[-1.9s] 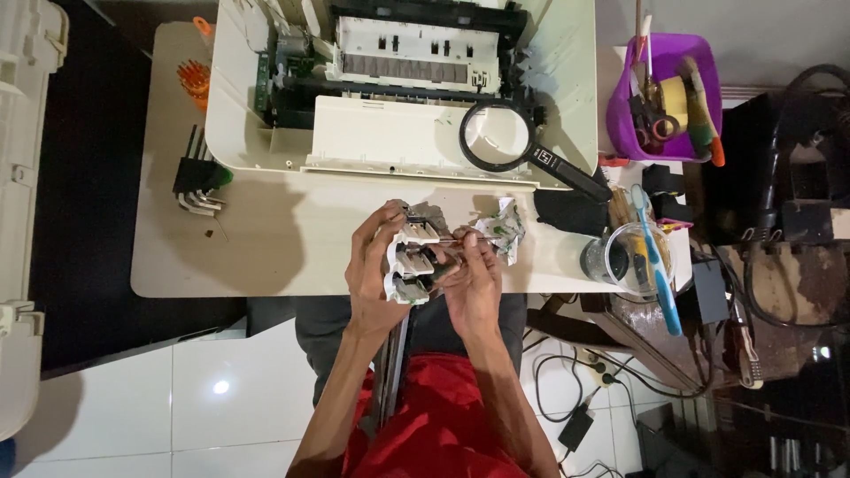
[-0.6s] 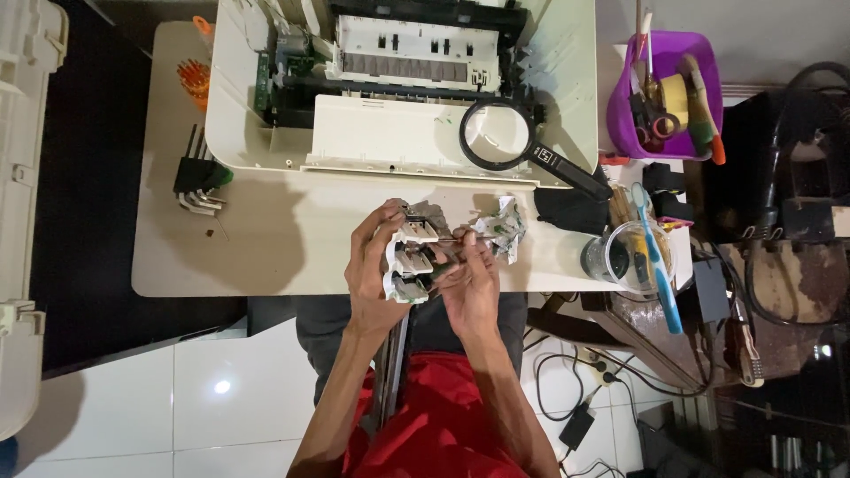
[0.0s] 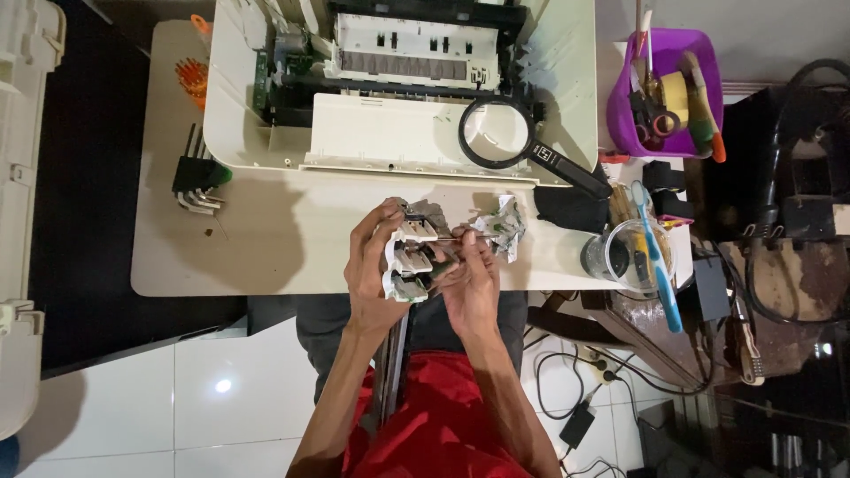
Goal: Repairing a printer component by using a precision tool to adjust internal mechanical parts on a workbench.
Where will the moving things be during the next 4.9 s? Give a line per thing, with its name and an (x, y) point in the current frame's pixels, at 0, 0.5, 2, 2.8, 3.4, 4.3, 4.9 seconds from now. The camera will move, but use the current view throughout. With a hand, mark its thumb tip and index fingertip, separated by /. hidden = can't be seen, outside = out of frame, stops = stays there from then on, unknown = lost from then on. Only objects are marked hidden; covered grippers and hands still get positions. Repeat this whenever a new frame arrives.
thin metal precision tool: (461, 238) (462, 239) (463, 234) (463, 234) (462, 234) (480, 243) (474, 248)
right hand: (469, 231)/(454, 232) (465, 234)/(457, 248) (470, 233)/(456, 233) (469, 233)/(454, 231) (468, 233)/(453, 228) (489, 245)/(473, 242) (469, 244)/(458, 248)

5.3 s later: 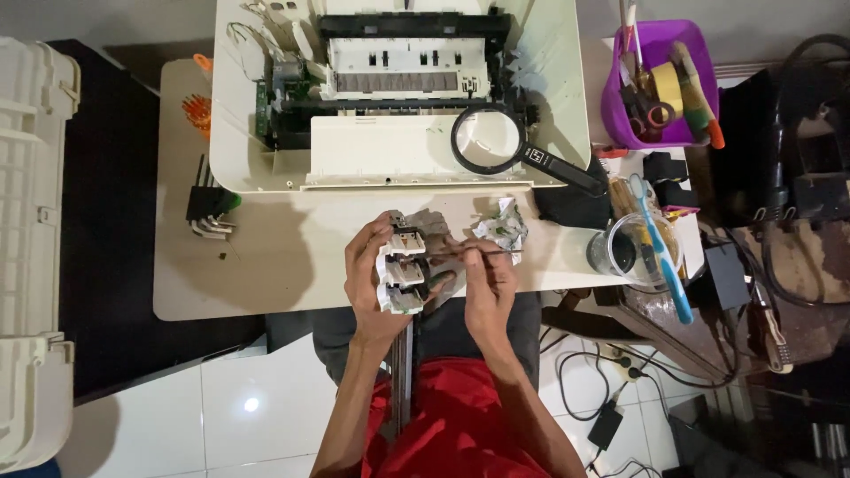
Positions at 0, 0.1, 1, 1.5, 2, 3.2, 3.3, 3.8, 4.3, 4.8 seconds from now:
thin metal precision tool: (474, 252) (480, 250) (468, 245) (460, 246) (458, 244) (459, 237) (459, 238) (461, 245) stops
right hand: (472, 249)/(458, 253) (478, 248)/(464, 254) (467, 247)/(453, 240) (462, 248)/(444, 253) (458, 246)/(441, 251) (461, 243)/(447, 239) (462, 239)/(449, 236) (462, 246)/(450, 242) (456, 253)/(451, 248) (459, 249)/(450, 241)

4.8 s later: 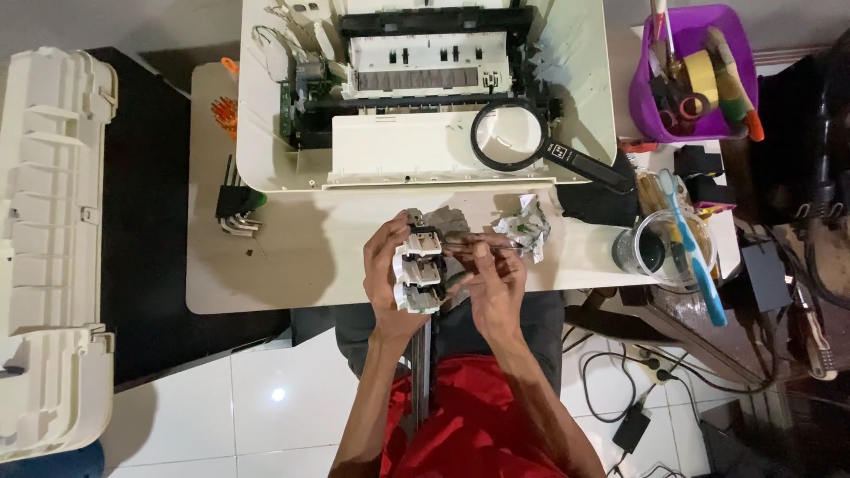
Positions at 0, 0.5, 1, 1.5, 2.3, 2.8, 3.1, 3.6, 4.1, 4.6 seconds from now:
thin metal precision tool: (479, 246) (483, 243) (482, 243) (481, 240) (481, 238) (483, 237) (502, 251) (487, 267) (481, 265) (479, 264)
left hand: (458, 283)/(404, 231) (460, 284)/(403, 231) (459, 283)/(405, 230) (459, 283)/(405, 230) (463, 284)/(407, 231) (458, 287)/(408, 229) (470, 284)/(400, 230) (466, 291)/(400, 231) (470, 285)/(392, 247) (466, 296)/(401, 232)
right hand: (479, 247)/(470, 239) (473, 239)/(463, 258) (470, 240)/(462, 257) (485, 249)/(473, 243) (482, 240)/(471, 237) (485, 239)/(471, 233) (504, 255)/(496, 255) (475, 255)/(473, 271) (470, 260)/(461, 270) (469, 258)/(465, 270)

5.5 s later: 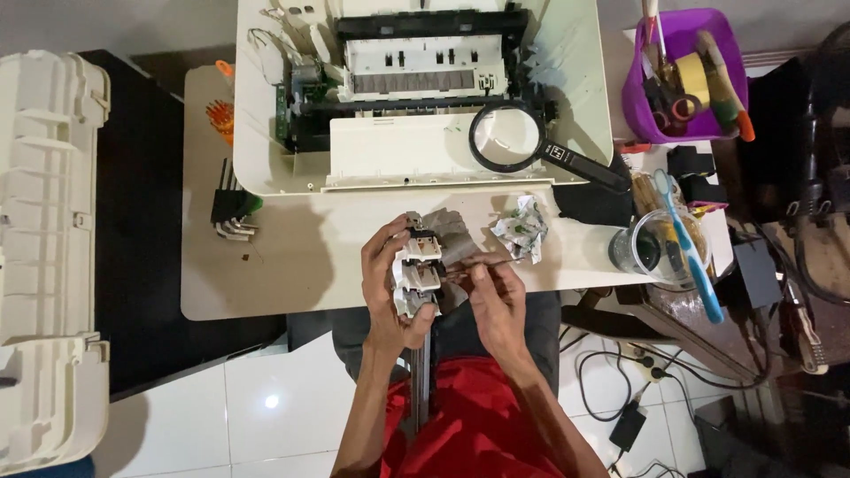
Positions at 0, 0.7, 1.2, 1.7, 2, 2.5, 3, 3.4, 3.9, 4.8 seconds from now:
left hand: (436, 303)/(405, 234) (438, 299)/(406, 234) (438, 302)/(405, 236) (447, 318)/(402, 236) (452, 313)/(400, 235) (453, 306)/(380, 254) (452, 312)/(410, 235) (454, 314)/(408, 234) (461, 313)/(403, 231) (463, 316)/(393, 240)
right hand: (476, 262)/(467, 268) (470, 267)/(464, 274) (495, 260)/(479, 261) (461, 273)/(448, 276) (444, 281)/(440, 299) (447, 281)/(444, 298) (435, 280)/(452, 302) (445, 266)/(446, 290) (441, 277)/(446, 294) (428, 274)/(439, 266)

